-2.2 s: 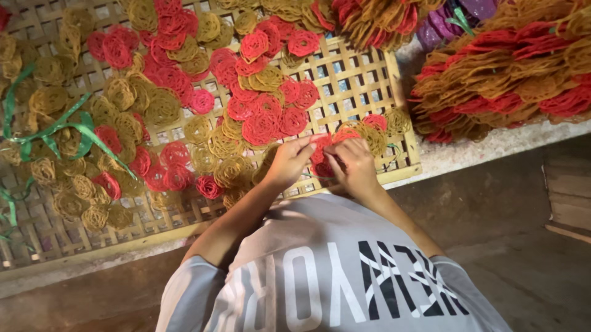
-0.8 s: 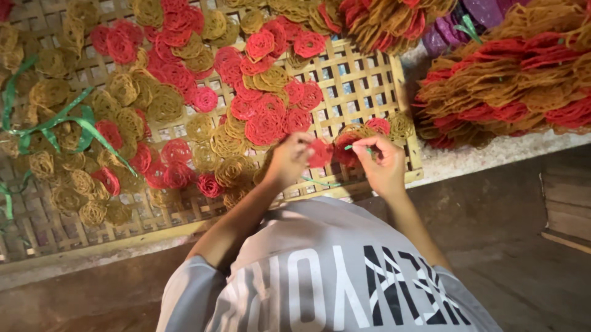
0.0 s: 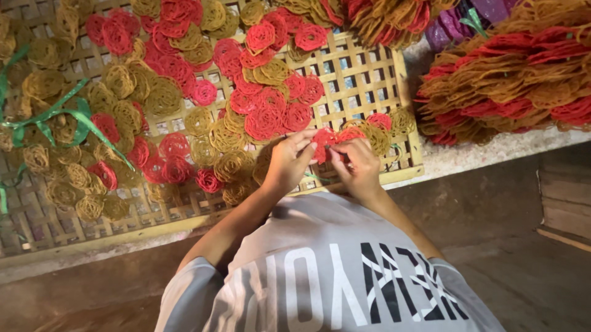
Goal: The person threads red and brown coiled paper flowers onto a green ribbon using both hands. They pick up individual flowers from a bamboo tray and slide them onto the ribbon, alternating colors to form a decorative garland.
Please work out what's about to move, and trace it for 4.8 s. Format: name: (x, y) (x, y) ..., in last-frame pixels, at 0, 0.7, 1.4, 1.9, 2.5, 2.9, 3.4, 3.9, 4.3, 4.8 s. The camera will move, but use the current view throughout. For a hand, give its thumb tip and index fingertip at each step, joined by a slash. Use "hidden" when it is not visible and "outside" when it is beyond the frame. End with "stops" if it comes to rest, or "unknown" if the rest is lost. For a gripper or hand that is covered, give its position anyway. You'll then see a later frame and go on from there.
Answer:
green ribbon strung with flowers: (358, 138) (358, 143) (355, 139) (356, 142) (375, 140) (374, 139) (366, 140) stops
red coiled flower: (322, 144) (335, 149) (344, 144) (344, 151) hidden hidden hidden hidden hidden hidden
brown coiled flower: hidden hidden hidden (282, 68) (320, 129) (332, 131) (338, 132) (347, 140) (347, 146) hidden
brown coiled flower: hidden hidden hidden hidden (314, 83) (314, 83) (314, 83) (314, 83) (306, 77) (321, 117)
left hand: (315, 145)/(319, 133) (321, 152)/(324, 147) (331, 144)/(327, 137) (275, 74)/(279, 60) (308, 125)/(318, 122) (321, 135)/(326, 125) (332, 135)/(340, 128) (339, 140)/(341, 131) (301, 91)/(300, 66) (309, 127)/(318, 115)
right hand: (332, 152)/(335, 149) (338, 159)/(333, 147) (343, 147)/(344, 146) (343, 137)/(343, 136) (338, 135)/(342, 135) (336, 140)/(340, 138) (346, 138)/(345, 127) (349, 141)/(345, 139) (352, 135)/(351, 132) (338, 130)/(342, 127)

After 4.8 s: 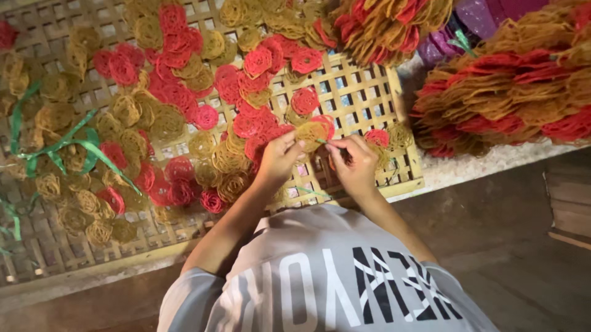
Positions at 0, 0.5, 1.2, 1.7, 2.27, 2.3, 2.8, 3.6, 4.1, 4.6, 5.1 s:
brown coiled flower: (310, 136) (317, 145) (318, 145) (326, 147) (340, 156) (341, 156) (340, 159) hidden hidden hidden hidden
brown coiled flower: hidden hidden hidden hidden hidden hidden (300, 148) (311, 146) (313, 145) stops
left hand: (302, 144)/(311, 132) (309, 151)/(317, 142) (313, 152)/(318, 135) (315, 157)/(333, 136) (333, 154)/(337, 148) (333, 156)/(337, 150) (298, 159)/(305, 133) (299, 144)/(311, 140) (305, 148)/(314, 142) (306, 148)/(313, 144) (308, 152)/(312, 145)
right hand: (330, 146)/(333, 143) (328, 149)/(331, 146) (326, 151)/(329, 149) (333, 148)/(340, 148) (361, 156)/(353, 154) (367, 158)/(357, 155) (355, 150)/(354, 147) (328, 154)/(331, 153) (323, 156)/(326, 154) stops

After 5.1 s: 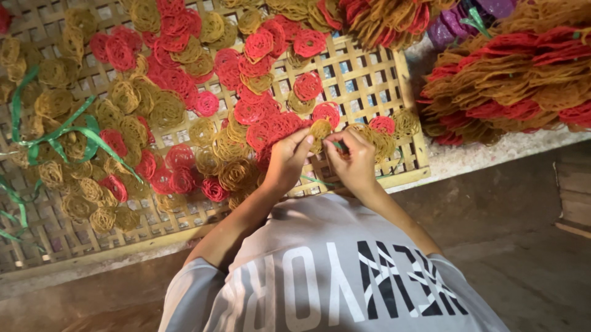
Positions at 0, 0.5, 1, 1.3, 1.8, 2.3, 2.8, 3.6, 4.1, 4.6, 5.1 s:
green ribbon strung with flowers: (362, 143) (362, 143) (361, 146) (360, 145) (353, 147) (348, 141) (352, 140) (343, 141) (352, 142) (360, 143) (353, 142)
brown coiled flower: (319, 135) (321, 136) (321, 141) (326, 143) (339, 147) (326, 141) hidden hidden hidden hidden hidden
brown coiled flower: (258, 81) (258, 81) (258, 81) (258, 81) (258, 81) (258, 81) (258, 81) (249, 81) (290, 108) (310, 128) (321, 135)
left hand: (311, 139)/(316, 131) (311, 139)/(320, 134) (305, 143)/(323, 134) (314, 145)/(324, 137) (329, 138)/(334, 132) (295, 124)/(298, 119) (316, 143)/(319, 137) (262, 97)/(259, 76) (277, 111)/(284, 107) (303, 132)/(303, 126) (312, 139)/(315, 132)
right hand: (326, 142)/(330, 140) (332, 140)/(335, 139) (330, 142)/(333, 139) (330, 145)/(337, 144) (365, 149)/(348, 145) (352, 154)/(342, 143) (327, 151)/(332, 121) (334, 140)/(331, 136) (322, 135)/(323, 131) (320, 134)/(323, 132) (326, 137)/(325, 122)

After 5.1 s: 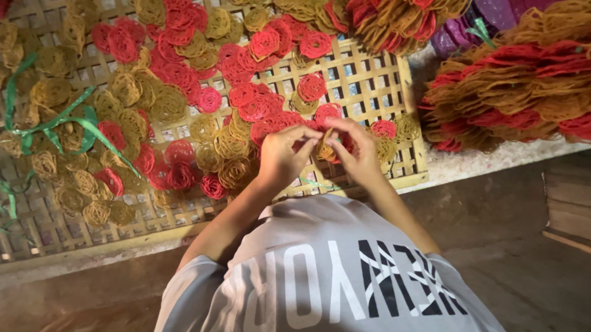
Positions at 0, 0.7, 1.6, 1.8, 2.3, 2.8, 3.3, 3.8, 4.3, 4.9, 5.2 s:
green ribbon strung with flowers: (356, 148) (342, 145) (361, 148) (361, 147) (354, 148) (341, 144) (356, 147) (350, 148) (334, 145) (346, 147) (356, 148)
brown coiled flower: (327, 138) (320, 149) hidden hidden hidden hidden hidden hidden hidden hidden hidden
brown coiled flower: hidden (228, 122) (307, 133) (315, 128) (319, 135) (323, 142) hidden hidden hidden hidden hidden
brown coiled flower: hidden hidden hidden hidden hidden hidden (293, 133) (309, 143) (316, 144) hidden hidden
brown coiled flower: hidden hidden hidden hidden hidden hidden hidden hidden hidden (250, 117) (294, 130)
left hand: (315, 143)/(319, 136) (250, 125)/(229, 110) (300, 130)/(304, 122) (303, 138)/(309, 124) (311, 140)/(314, 133) (268, 126)/(251, 105) (286, 131)/(286, 127) (306, 138)/(310, 133) (296, 135)/(299, 127) (237, 118)/(235, 118) (285, 127)/(280, 128)
right hand: (328, 142)/(329, 127) (340, 143)/(338, 142) (316, 140)/(318, 138) (315, 140)/(319, 138) (331, 137)/(326, 130) (335, 139)/(335, 137) (311, 142)/(313, 138) (315, 140)/(314, 128) (323, 136)/(320, 135) (318, 137)/(318, 135) (313, 137)/(315, 135)

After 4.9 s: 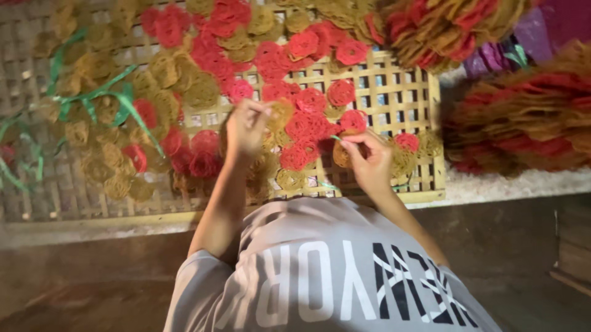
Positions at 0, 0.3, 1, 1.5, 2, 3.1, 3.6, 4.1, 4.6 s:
green ribbon strung with flowers: (371, 155) (382, 157) (379, 156) (374, 155) (373, 153) (384, 157) (377, 158) stops
brown coiled flower: (279, 113) (322, 132) (338, 145) (354, 150) hidden hidden hidden hidden hidden
red coiled flower: hidden (313, 102) (313, 102) (317, 103) (315, 114) (350, 125) (345, 142) (348, 148) (346, 150)
left hand: (267, 112)/(265, 113) (313, 128)/(308, 128) (330, 138)/(334, 136) (329, 109)/(334, 91) (315, 103)/(322, 91) (336, 138)/(349, 114) (339, 141)/(343, 135) (329, 119)/(333, 100) (303, 115)/(302, 108)
right hand: (345, 142)/(346, 140) (341, 140)/(344, 139) (352, 142)/(348, 135) (369, 143)/(366, 140) (358, 144)/(358, 142) (347, 139)/(351, 138) (345, 143)/(353, 134) (358, 141)/(354, 138) (356, 143)/(354, 140)

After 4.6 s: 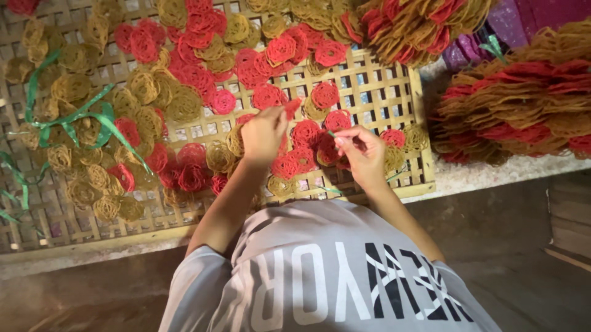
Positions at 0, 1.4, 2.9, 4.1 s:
red coiled flower: (290, 110) (311, 125) (325, 142) hidden
red coiled flower: hidden hidden (293, 144) (310, 130)
left hand: (284, 115)/(283, 109) (297, 134)/(301, 126) (287, 153)/(291, 129) (296, 138)/(299, 127)
right hand: (338, 139)/(336, 137) (325, 139)/(327, 138) (339, 139)/(333, 137) (310, 146)/(312, 141)

